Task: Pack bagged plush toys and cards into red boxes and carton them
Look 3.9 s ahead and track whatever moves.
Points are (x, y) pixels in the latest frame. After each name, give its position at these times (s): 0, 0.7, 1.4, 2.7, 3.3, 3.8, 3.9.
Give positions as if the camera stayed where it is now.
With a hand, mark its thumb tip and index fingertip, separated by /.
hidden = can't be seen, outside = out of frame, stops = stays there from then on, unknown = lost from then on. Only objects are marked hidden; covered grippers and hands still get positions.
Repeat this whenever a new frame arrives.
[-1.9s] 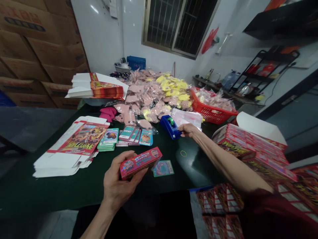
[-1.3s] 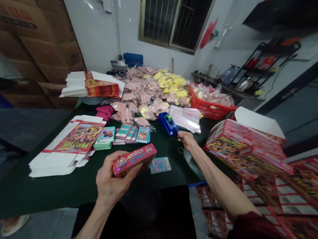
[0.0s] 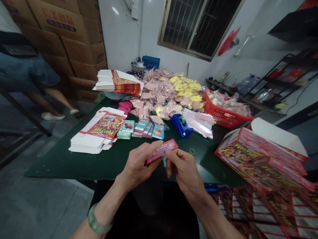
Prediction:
red printed toy box: (162, 151) (160, 151) (281, 139) (302, 129) (273, 143) (268, 141) (267, 141)
left hand: (160, 157)/(163, 145) (162, 155)/(168, 147) (171, 161)/(169, 152) (245, 148)/(249, 144) (245, 150)/(267, 135) (244, 148)/(262, 133) (243, 148)/(261, 133)
right hand: (165, 150)/(170, 163) (172, 157)/(175, 149) (314, 144)/outside outside (274, 145)/(276, 139) (260, 148)/(267, 137) (260, 147)/(266, 136)

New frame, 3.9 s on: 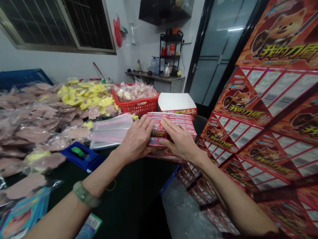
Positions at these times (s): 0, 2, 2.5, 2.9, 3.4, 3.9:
left hand: (153, 146)/(155, 121) (150, 135)/(141, 116) (148, 134)/(148, 125) outside unknown
right hand: (159, 139)/(159, 123) (176, 115)/(177, 109) unknown

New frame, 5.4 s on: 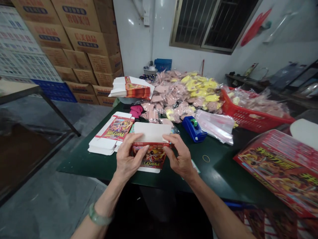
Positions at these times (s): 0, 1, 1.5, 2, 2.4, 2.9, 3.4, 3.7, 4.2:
red printed toy box with white flaps: (151, 151) (156, 152) (160, 156) (157, 156) (157, 154) (154, 152) (155, 152) (156, 152) (154, 156)
left hand: (145, 145)/(140, 134) (143, 143)/(150, 141) (153, 147)/(158, 145) (152, 155)/(154, 149) (154, 152)/(153, 148) (153, 150)/(152, 146) (154, 151)/(152, 147) (153, 151)/(152, 146) (157, 155)/(153, 149)
right hand: (167, 147)/(162, 138) (174, 144)/(169, 142) (175, 147)/(172, 146) (169, 159)/(168, 149) (209, 144)/(207, 142) (202, 125)/(203, 127) (205, 132)/(204, 131) (203, 134)/(203, 134) (164, 156)/(164, 165)

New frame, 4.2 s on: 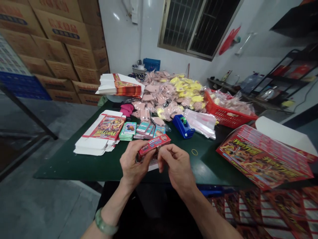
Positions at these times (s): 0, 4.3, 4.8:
right hand: (161, 150)/(161, 158) (167, 98)/(166, 97) (162, 118)/(163, 113)

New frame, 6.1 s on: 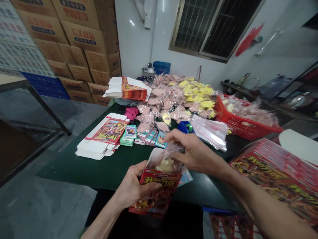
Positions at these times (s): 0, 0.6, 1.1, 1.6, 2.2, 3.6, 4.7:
red printed toy box with white flaps: (157, 187) (154, 193) (158, 207) (162, 218) (159, 216) (160, 181) (132, 153)
bagged pink and yellow plush toy: (167, 163) (166, 174) (169, 188) (172, 204) (173, 200) hidden hidden
left hand: (162, 185)/(161, 175) (163, 190)/(156, 187) (166, 214)/(164, 202) (167, 228)/(163, 216) (169, 215)/(166, 203) (168, 185)/(163, 179) (131, 155)/(127, 149)
right hand: (168, 150)/(164, 146) (160, 189)/(163, 161) (174, 184)/(175, 190) (173, 210)/(168, 203) (169, 203)/(163, 185) (170, 179)/(170, 184) (169, 147)/(167, 143)

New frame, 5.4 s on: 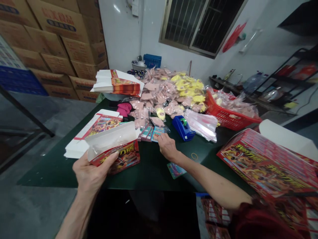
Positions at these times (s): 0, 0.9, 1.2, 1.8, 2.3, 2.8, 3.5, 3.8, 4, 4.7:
red printed toy box with white flaps: (117, 153) (120, 154) (122, 156) (122, 154) hidden hidden (150, 176) (138, 167) (141, 167) (137, 166)
teal-bordered trading card: (176, 170) (176, 173) (171, 181) (168, 185) (169, 192) (185, 175) (194, 167) (196, 168) (178, 168) (174, 187)
blue trading card with orange back: (158, 134) (180, 165) (178, 173) (174, 165) (165, 178) (179, 170) (171, 177) (171, 177) (171, 177) (168, 174)
left hand: (117, 152)/(111, 145) (121, 155)/(113, 147) stops
right hand: (160, 140)/(156, 137) (185, 166)/(179, 161) (178, 183)/(167, 171) (154, 193)/(175, 165) (170, 187)/(164, 186) (191, 178)/(192, 179) (210, 168)/(212, 160) (205, 170)/(204, 162) (182, 179)/(175, 170) (179, 190)/(171, 189)

